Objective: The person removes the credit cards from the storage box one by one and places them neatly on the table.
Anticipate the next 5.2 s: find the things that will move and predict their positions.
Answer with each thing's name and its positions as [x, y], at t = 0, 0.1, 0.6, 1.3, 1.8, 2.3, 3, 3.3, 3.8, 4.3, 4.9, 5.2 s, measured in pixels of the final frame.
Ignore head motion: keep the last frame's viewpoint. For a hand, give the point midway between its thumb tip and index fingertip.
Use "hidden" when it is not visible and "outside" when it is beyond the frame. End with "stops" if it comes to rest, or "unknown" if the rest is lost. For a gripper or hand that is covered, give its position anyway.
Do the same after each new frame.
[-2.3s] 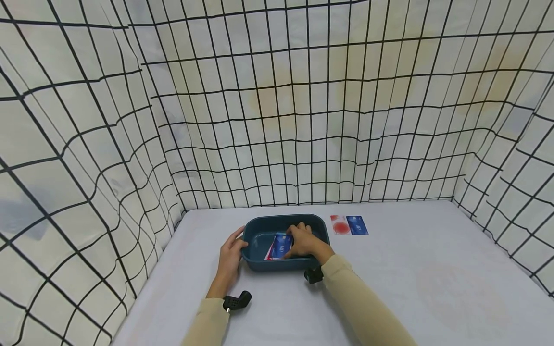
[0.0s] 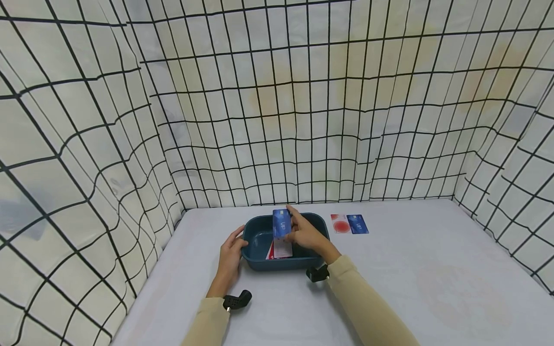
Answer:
blue credit card: [281, 224] [282, 223] [293, 216] [318, 213] [333, 211] [346, 210] [362, 212] [367, 214] [375, 219] [380, 222] [378, 226] [379, 227]
right hand: [275, 219] [276, 218] [286, 211] [313, 210] [327, 208] [340, 207] [355, 210] [360, 212] [370, 217] [375, 219] stops

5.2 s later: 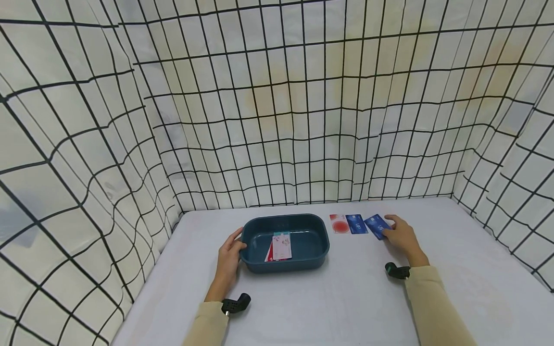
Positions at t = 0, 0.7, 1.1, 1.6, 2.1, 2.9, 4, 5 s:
right hand: [374, 223] [375, 225] [371, 222] [370, 225] [370, 226] [370, 227] [340, 206] [276, 241]

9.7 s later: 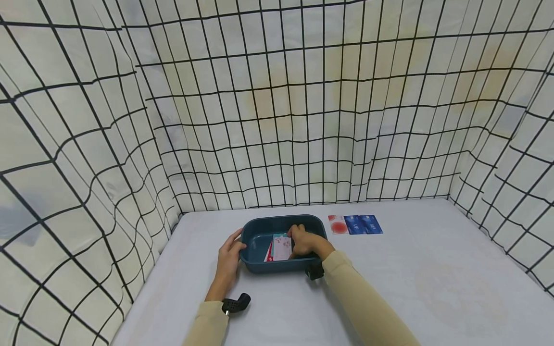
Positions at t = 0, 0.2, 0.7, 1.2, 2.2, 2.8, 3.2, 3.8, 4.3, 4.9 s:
pale pink credit card: [282, 249] [282, 248] [281, 248] [282, 248] [283, 230] [296, 227] [312, 227] [335, 229] [343, 235] [342, 243]
right hand: [277, 246] [277, 246] [275, 244] [274, 243] [274, 229] [287, 225] [304, 224] [326, 228] [334, 233] [332, 241]

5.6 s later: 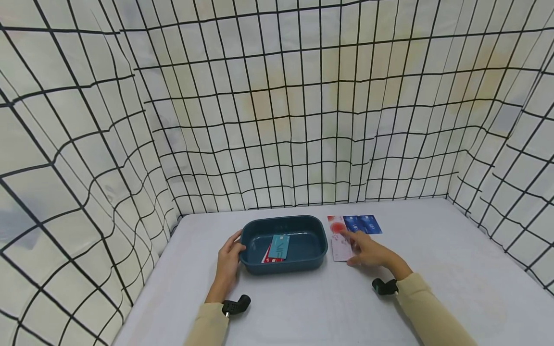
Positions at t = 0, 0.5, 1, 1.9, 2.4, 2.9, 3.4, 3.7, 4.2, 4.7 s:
right hand: [331, 246] [334, 247] [334, 246] [332, 249] [332, 248] [332, 248] [333, 236] [326, 230] [295, 234] [273, 235]

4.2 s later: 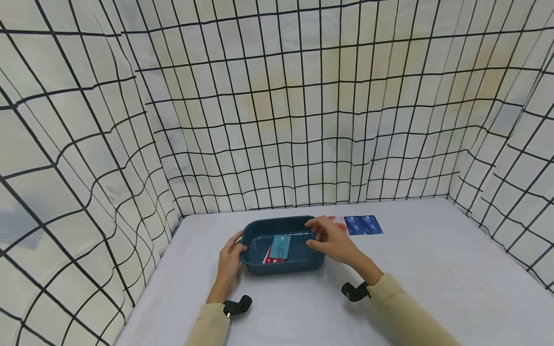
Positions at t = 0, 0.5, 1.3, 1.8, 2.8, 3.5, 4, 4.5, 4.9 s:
right hand: [296, 234] [274, 235] [269, 244] [271, 244] [264, 243] [261, 244] [263, 244] [263, 243] [266, 237]

